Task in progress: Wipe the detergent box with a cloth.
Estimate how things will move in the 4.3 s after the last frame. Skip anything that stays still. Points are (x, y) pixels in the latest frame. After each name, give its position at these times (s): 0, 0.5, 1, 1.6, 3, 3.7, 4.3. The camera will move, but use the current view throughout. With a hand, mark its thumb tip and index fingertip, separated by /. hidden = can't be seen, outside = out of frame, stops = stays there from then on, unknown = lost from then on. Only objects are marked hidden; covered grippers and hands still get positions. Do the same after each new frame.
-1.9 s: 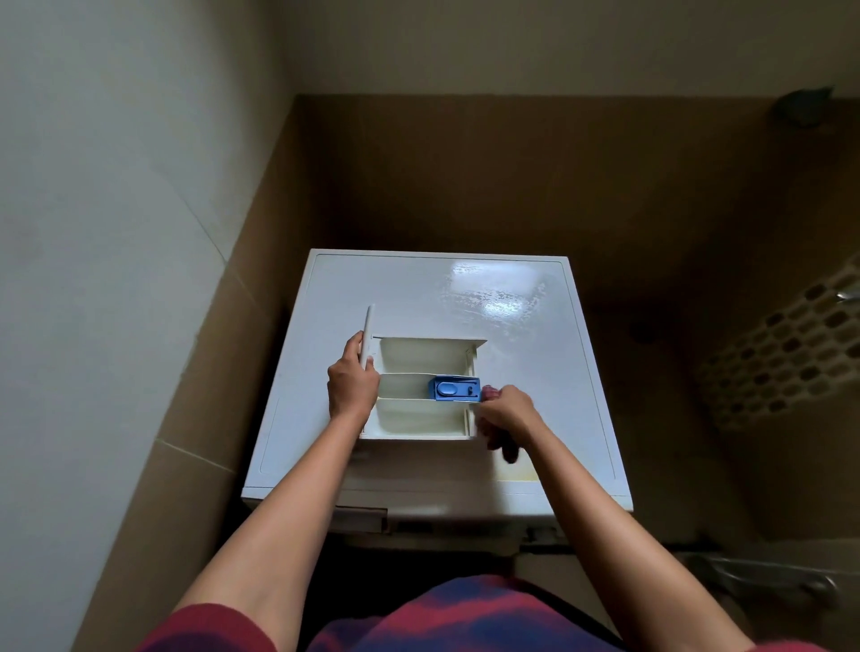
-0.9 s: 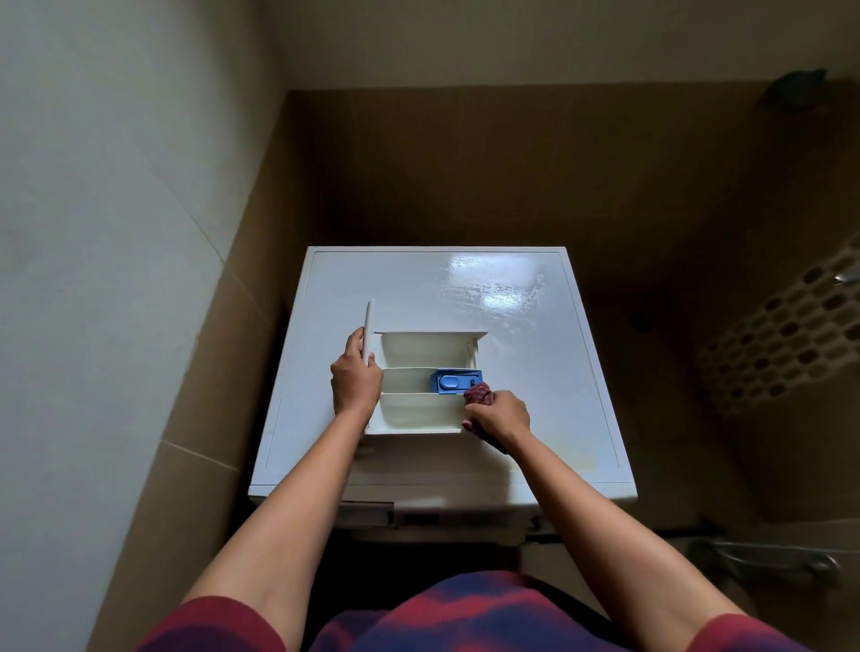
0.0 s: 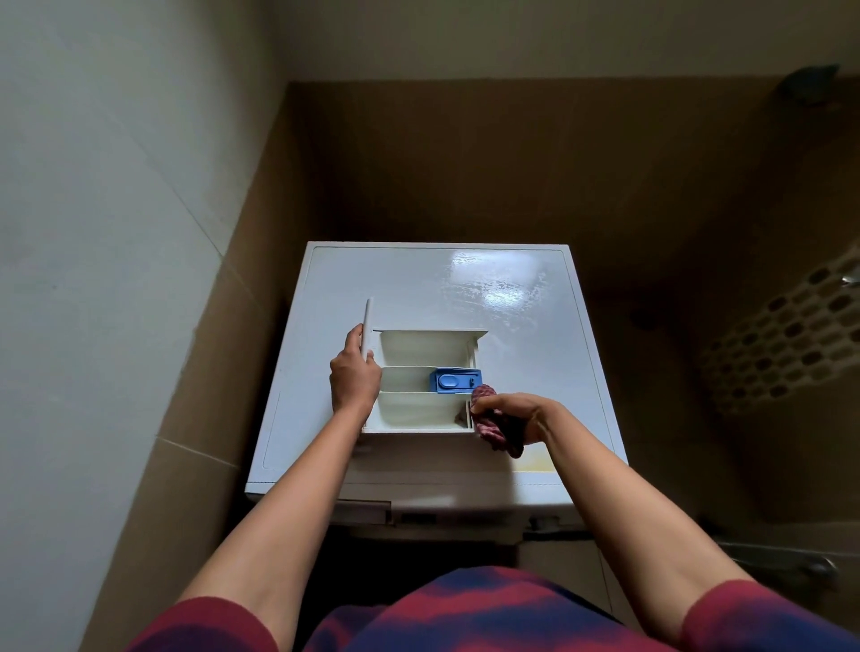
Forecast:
maroon checked cloth: (494, 421) (493, 423) (495, 425) (491, 424) (385, 415) (391, 393) (421, 342)
left hand: (367, 351)/(361, 328) (366, 351)/(361, 328) (366, 352)/(360, 328) (365, 353)/(360, 327) (362, 334)/(363, 329) (352, 337)/(360, 331) (351, 338)/(360, 331)
right hand: (473, 416)/(480, 422) (471, 416)/(474, 424) (476, 413)/(475, 424) (473, 419)/(480, 429) (384, 416)/(390, 429) (380, 380)/(388, 387) (422, 346)/(416, 321)

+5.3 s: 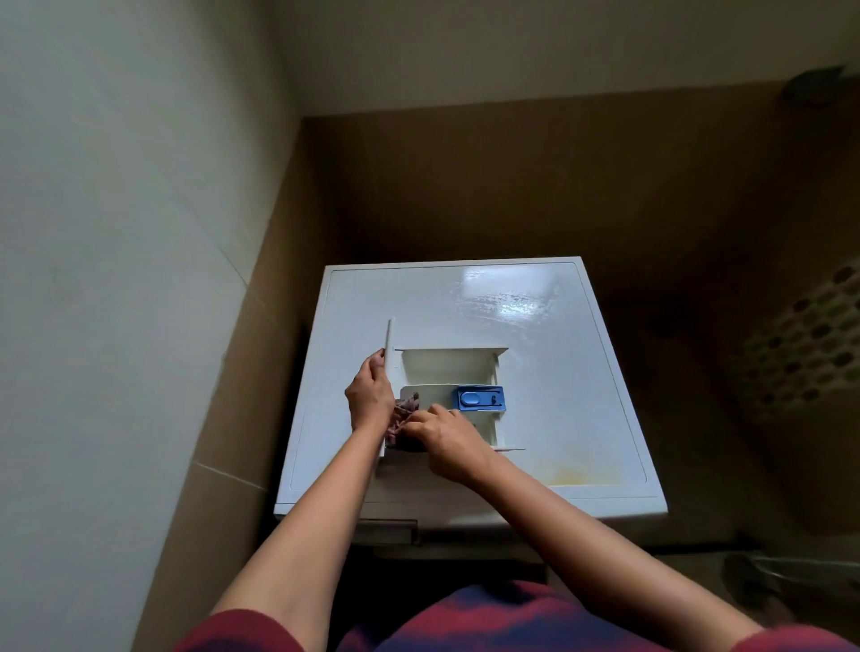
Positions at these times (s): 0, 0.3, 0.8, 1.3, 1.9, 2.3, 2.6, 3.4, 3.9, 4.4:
white detergent drawer with blue insert: (443, 399) (442, 398) (442, 398) (443, 399) (443, 399) (444, 398) (444, 398) (444, 375) (456, 369) (456, 369)
maroon checked cloth: (406, 421) (421, 429) (415, 434) (473, 434) (429, 356) (469, 362) (507, 367) (494, 362) (525, 368) (556, 259)
left hand: (372, 356)/(382, 352) (373, 357)/(382, 353) (371, 357)/(381, 356) (373, 351)/(368, 363) (376, 353)/(374, 370) (380, 356)/(375, 382) (381, 355)/(383, 398) (424, 322)/(429, 352) (423, 317)/(411, 313) (420, 325)/(429, 338)
right hand: (432, 438)/(398, 422) (459, 443)/(418, 440) (435, 459)/(397, 443) (502, 450)/(474, 449) (435, 363)/(423, 347) (469, 368)/(460, 353) (517, 345)/(513, 345) (484, 338)/(470, 334) (501, 338)/(496, 334) (533, 283)/(540, 258)

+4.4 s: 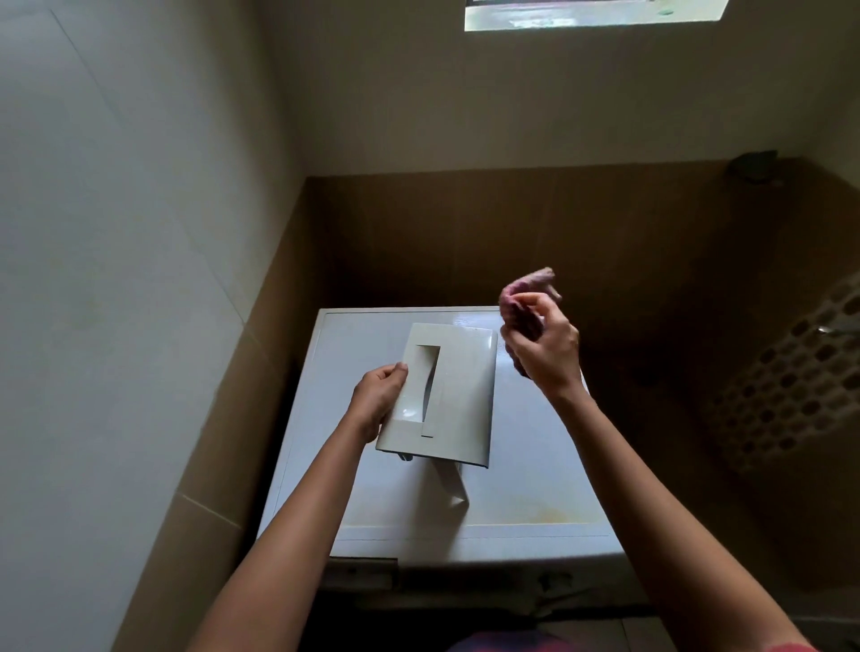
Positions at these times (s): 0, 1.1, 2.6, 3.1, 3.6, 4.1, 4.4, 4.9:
white detergent drawer with blue insert: (438, 403) (447, 399) (448, 396) (449, 391) (454, 373) (452, 373) (453, 370) (456, 367)
maroon checked cloth: (525, 302) (433, 402) (481, 328) (475, 383) (457, 355) (480, 367) (482, 376) (491, 378)
left hand: (405, 361)/(414, 374) (413, 371)/(415, 384) (398, 354)/(399, 380) (393, 370)/(400, 386) (430, 390)/(437, 398) (425, 387)/(429, 397) (424, 386)/(430, 391) (414, 353)/(385, 357)
right hand: (506, 323)/(512, 302) (413, 453)/(408, 411) (475, 347)/(481, 319) (447, 432)/(453, 385) (431, 373)/(435, 378) (447, 372)/(456, 369) (452, 405)/(466, 388) (492, 400)/(488, 394)

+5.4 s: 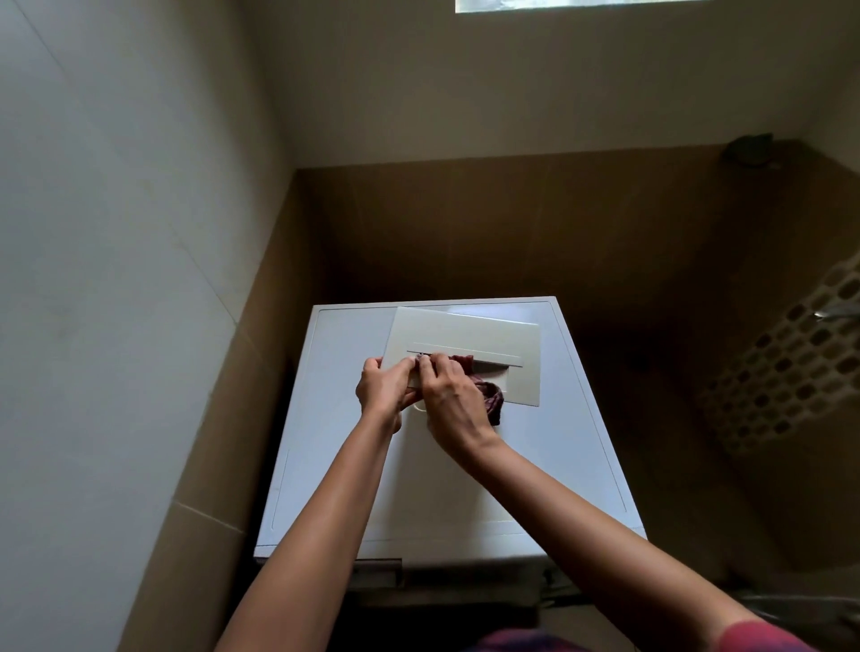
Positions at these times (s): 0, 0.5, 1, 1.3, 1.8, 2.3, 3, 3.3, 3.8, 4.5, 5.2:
white detergent drawer with blue insert: (460, 367) (457, 360) (469, 420) (465, 432) (444, 420) (461, 427) (476, 414) (476, 413) (473, 411) (463, 409) (463, 409)
maroon checked cloth: (468, 383) (522, 367) (506, 344) (470, 355) (503, 387) (441, 355) (438, 417) (455, 427) (500, 415) (481, 386) (506, 395)
left hand: (413, 357)/(385, 357) (412, 358)/(395, 363) (417, 344)/(414, 337) (412, 376)/(423, 369) (382, 376)/(389, 375) (414, 401)/(415, 399) (422, 380)/(429, 397) (423, 383)/(439, 399) (414, 380)/(420, 403) (404, 378)/(409, 406) (403, 379)/(410, 403)
right hand: (436, 387)/(424, 353) (497, 367)/(497, 380) (492, 344)/(485, 342) (482, 351)/(482, 352) (502, 367)/(516, 364) (437, 375)/(435, 356) (435, 439)/(423, 399) (464, 456)/(441, 411) (499, 403)/(508, 390) (485, 406)/(478, 394) (508, 386)/(502, 382)

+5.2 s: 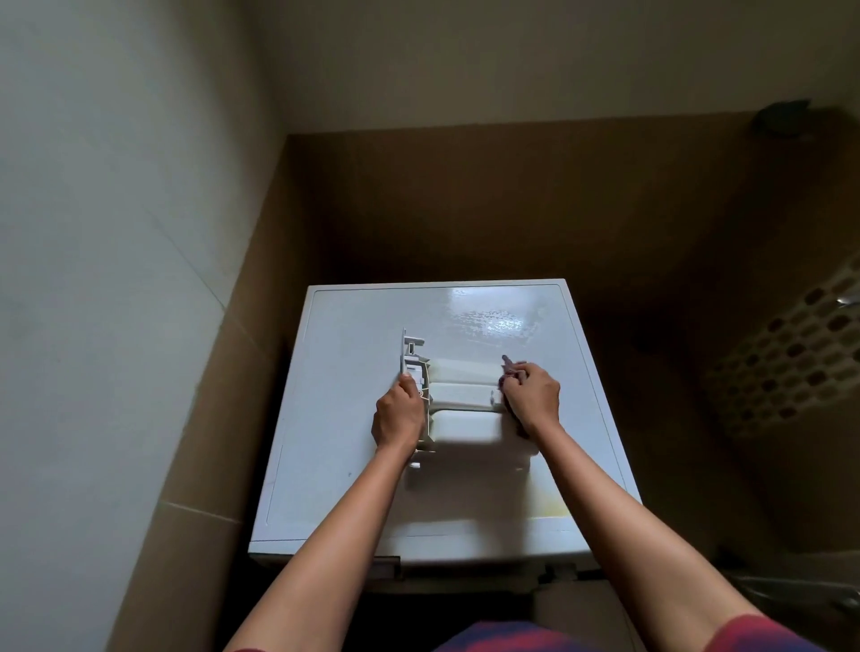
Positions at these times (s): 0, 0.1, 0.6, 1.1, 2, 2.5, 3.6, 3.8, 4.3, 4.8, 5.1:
white detergent drawer with blue insert: (466, 405) (465, 405) (467, 406) (470, 409) (469, 410) (481, 394) (455, 369) (455, 369) (457, 360) stops
maroon checked cloth: (512, 390) (500, 392) (482, 364) (456, 360) (451, 388) (527, 369) (415, 331) (479, 326) (422, 326) (531, 316) (529, 368)
left hand: (402, 372)/(410, 397) (401, 372)/(410, 397) (401, 372)/(408, 401) (408, 371)/(411, 396) (406, 371)/(409, 403) (417, 372)/(425, 400) (405, 338)/(425, 350) (407, 335)/(425, 357) (406, 327)/(433, 348) (405, 314)/(429, 341) (397, 308)/(418, 336)
right hand: (514, 381)/(508, 376) (499, 373)/(493, 380) (482, 368)/(470, 363) (441, 349)/(440, 358) (426, 363)/(430, 361) (512, 333)/(521, 345) (423, 364)/(415, 338) (495, 358)/(485, 331) (425, 348)/(414, 324) (543, 338)/(531, 314) (531, 352)/(525, 340)

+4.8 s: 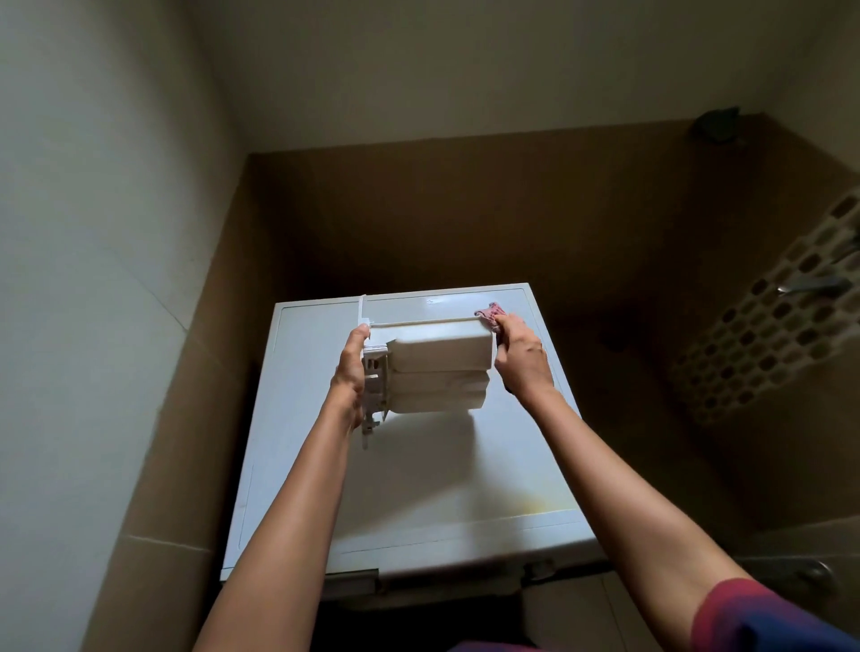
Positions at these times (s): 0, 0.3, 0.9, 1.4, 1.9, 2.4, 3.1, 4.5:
maroon checked cloth: (493, 320) (494, 370) (454, 345) (477, 320) (394, 322) (533, 331) (486, 321) (485, 322)
right hand: (506, 341)/(493, 318) (495, 355)/(489, 344) (436, 364)/(415, 321) (480, 359)/(460, 318) (385, 357)/(381, 323) (516, 352)/(512, 322) (448, 348)/(471, 314) (499, 329)/(480, 314)

